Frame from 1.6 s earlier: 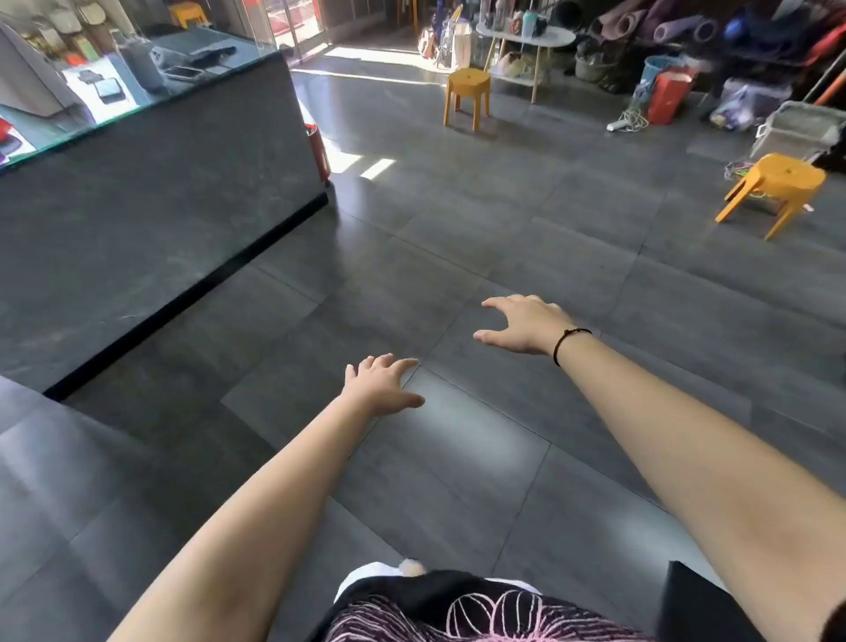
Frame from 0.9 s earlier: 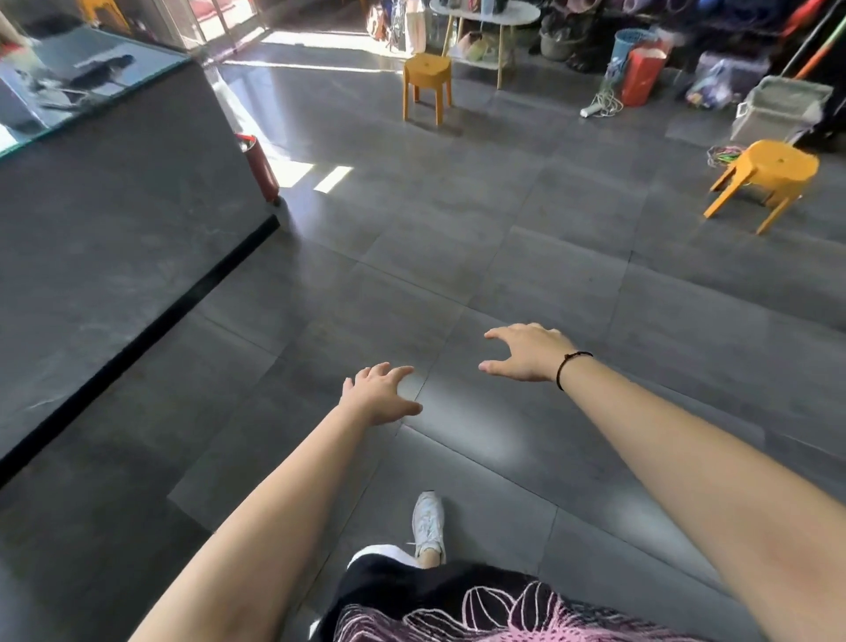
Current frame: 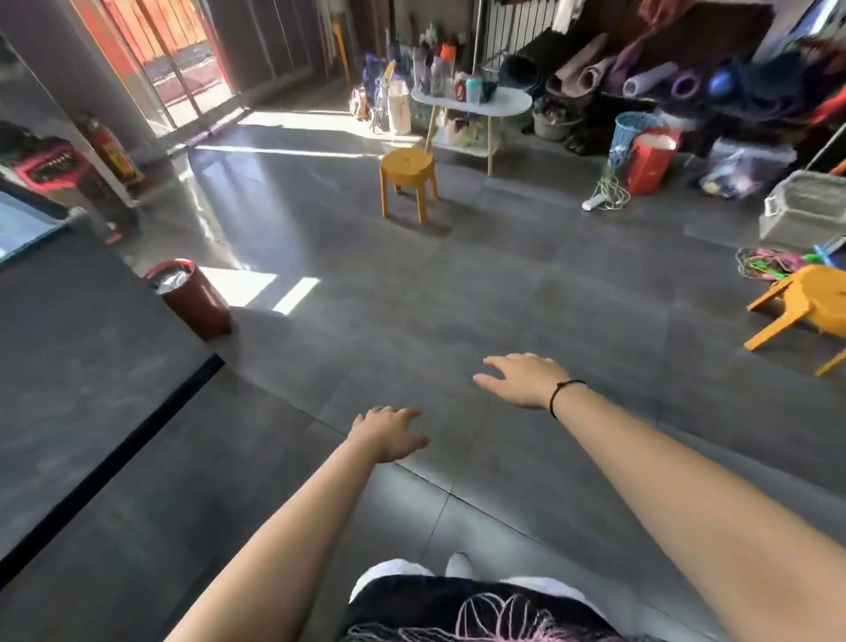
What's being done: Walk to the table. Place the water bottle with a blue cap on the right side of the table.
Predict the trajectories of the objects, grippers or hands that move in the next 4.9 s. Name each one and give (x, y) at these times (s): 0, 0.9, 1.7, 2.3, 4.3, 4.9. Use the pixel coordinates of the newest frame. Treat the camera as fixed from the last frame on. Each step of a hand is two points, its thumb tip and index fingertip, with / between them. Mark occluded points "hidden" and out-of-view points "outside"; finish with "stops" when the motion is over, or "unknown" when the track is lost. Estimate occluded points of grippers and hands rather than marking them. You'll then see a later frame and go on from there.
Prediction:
clear shaker bottle with teal-blue cap and pink flip top: (473, 90) (473, 90) (473, 90) (473, 90) (477, 85) (486, 58)
left hand: (428, 438)/(419, 407) (447, 176)/(440, 174) (458, 82)/(454, 87) (473, 43)/(473, 46) (474, 77)/(476, 84) (485, 58)/(490, 52)
right hand: (476, 374)/(485, 358) (479, 149)/(488, 151) (479, 63)/(484, 70) (490, 28)/(495, 36) (496, 93)/(507, 89) (493, 104)/(504, 91)

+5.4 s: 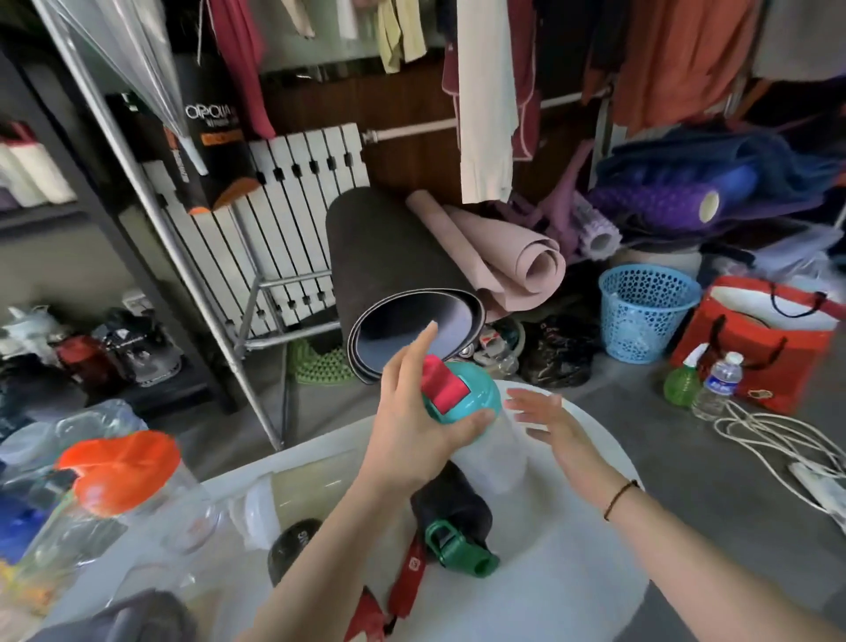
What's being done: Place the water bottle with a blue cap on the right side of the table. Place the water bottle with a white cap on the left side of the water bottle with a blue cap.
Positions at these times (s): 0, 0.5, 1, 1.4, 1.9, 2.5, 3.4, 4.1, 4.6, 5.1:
clear shaker bottle with teal-blue cap and pink flip top: (476, 421) (509, 388) (491, 365) stops
translucent shaker bottle with white cap: (301, 498) (301, 498) (301, 498) (301, 498) (301, 498) (320, 443) (417, 375) (427, 379) stops
left hand: (488, 420)/(442, 329) (540, 407)/(478, 326) (514, 378)/(477, 330) (499, 394)/(454, 328) (345, 447)/(336, 397) (327, 465)/(334, 412) (418, 389)/(438, 382) (421, 398)/(375, 311) (453, 398)/(403, 350) (448, 402)/(421, 358)
right hand: (540, 389)/(506, 402) (501, 429)/(510, 360) (488, 401)/(486, 344) (489, 428)/(500, 370) (531, 474)/(553, 432) stops

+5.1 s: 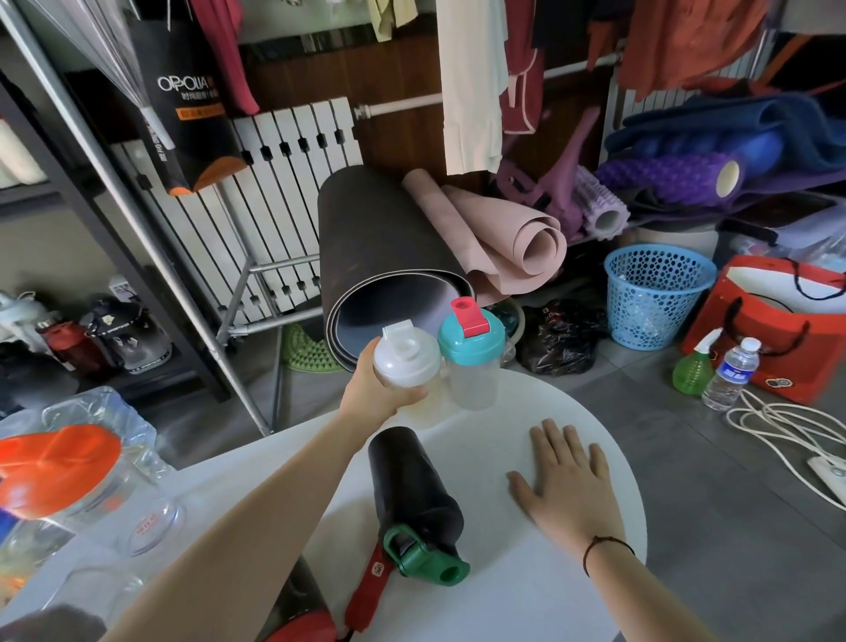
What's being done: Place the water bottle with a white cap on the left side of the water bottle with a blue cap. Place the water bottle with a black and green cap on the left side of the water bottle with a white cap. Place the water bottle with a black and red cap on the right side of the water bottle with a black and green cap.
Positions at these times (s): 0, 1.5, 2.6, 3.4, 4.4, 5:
black shaker bottle with black and green cap: (416, 503) (334, 423) (343, 406) stops
dark shaker bottle with red cap and red strap: (296, 609) (296, 609) (296, 609) (296, 609) (297, 608) (431, 477)
left hand: (424, 393)/(396, 344) (349, 467)/(312, 393) (364, 432)/(325, 386) (358, 416)/(303, 380) outside/(349, 597) (429, 531)/(416, 436)
right hand: (517, 470)/(538, 421) (516, 466)/(536, 421) (516, 465)/(536, 421) (515, 464)/(535, 419) (519, 467)/(538, 421) (522, 489)/(510, 434)

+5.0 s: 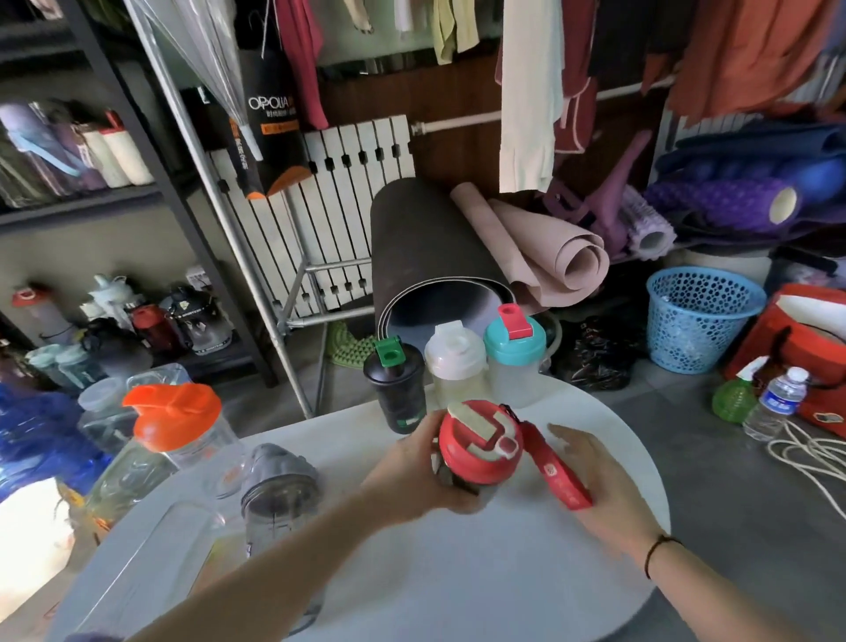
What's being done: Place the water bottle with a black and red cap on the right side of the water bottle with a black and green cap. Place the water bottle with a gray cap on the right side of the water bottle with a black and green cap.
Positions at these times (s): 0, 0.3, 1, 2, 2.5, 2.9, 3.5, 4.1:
dark shaker bottle with red cap and red strap: (476, 453) (537, 415) (564, 411) stops
smoky shaker bottle with gray cap and 'Hot' logo: (280, 529) (280, 529) (280, 529) (262, 579) (404, 528) (458, 454) (488, 426) (490, 422)
left hand: (469, 502)/(462, 421) (556, 458)/(510, 396) (570, 457)/(533, 398) (316, 519)/(259, 469) (412, 459)/(362, 451) (483, 468)/(415, 401) (521, 453)/(437, 394) (524, 468)/(453, 428)
right hand: (554, 478)/(546, 427) (534, 477)/(550, 408) (549, 462)/(573, 425) (535, 509)/(587, 465) (508, 550)/(575, 477) stops

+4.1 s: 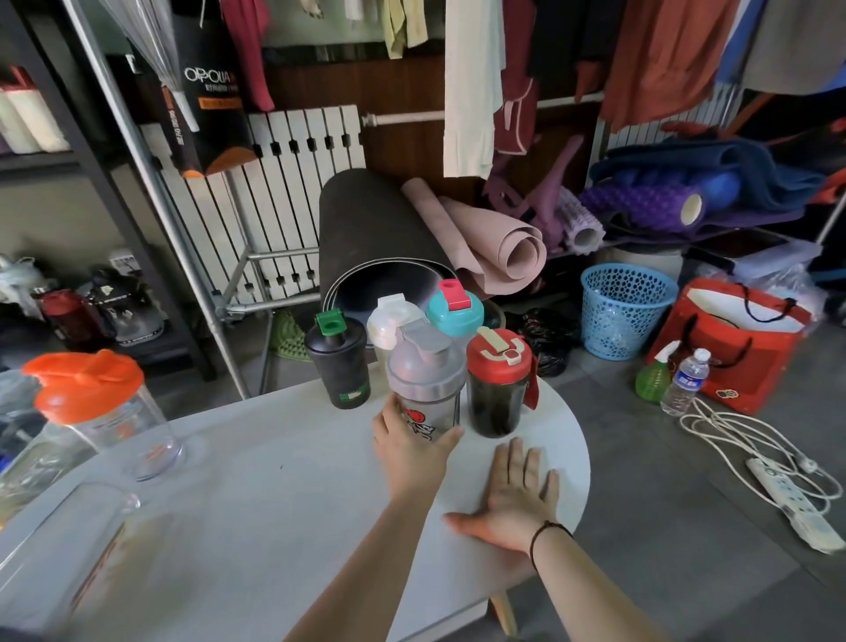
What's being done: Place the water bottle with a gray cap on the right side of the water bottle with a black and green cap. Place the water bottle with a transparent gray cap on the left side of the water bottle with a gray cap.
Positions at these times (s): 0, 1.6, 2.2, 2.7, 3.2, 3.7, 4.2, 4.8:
tall clear bottle with transparent gray cap: (59, 563) (59, 563) (136, 595) (346, 422) (361, 391) (354, 395) stops
left hand: (461, 432)/(395, 400) (150, 506)/(185, 471) outside/(165, 559) (352, 478)/(324, 423) (382, 414)/(344, 396) (381, 426)/(327, 404) (387, 425)/(324, 400) (183, 488)/(142, 499)
right hand: (445, 513)/(507, 440) (437, 515)/(503, 444) (440, 514)/(505, 442) (443, 516)/(503, 443) (445, 515)/(506, 441) (442, 515)/(503, 442) (445, 514)/(504, 442) (411, 557)/(484, 482)

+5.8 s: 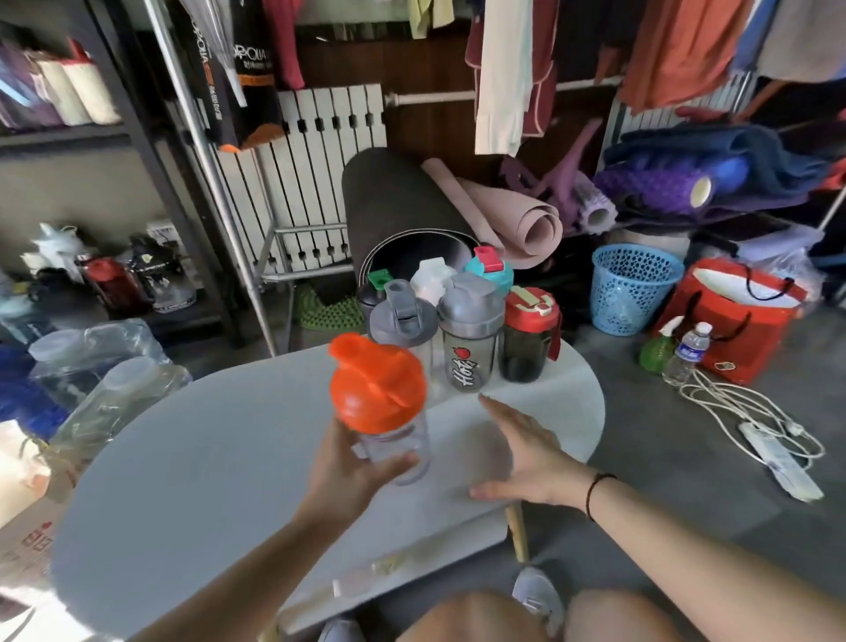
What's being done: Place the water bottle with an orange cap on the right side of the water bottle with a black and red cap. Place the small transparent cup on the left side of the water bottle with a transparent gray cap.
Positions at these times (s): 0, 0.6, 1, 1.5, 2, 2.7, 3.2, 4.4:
clear shaker bottle with orange cap: (383, 408) (571, 356) stops
small transparent cup with wire whisk ball: outside outside outside outside outside outside (95, 639) (501, 421)
left hand: (418, 460)/(380, 412) (580, 409)/(530, 359) (578, 411)/(529, 363) (420, 501)/(426, 475) outside outside outside (445, 470)/(506, 410)
right hand: (467, 489)/(481, 391) (546, 406)/(556, 382) (552, 422)/(565, 390) (420, 533)/(444, 494) (185, 637)/(187, 513) outside/(180, 511) outside/(188, 515) (483, 468)/(508, 426)

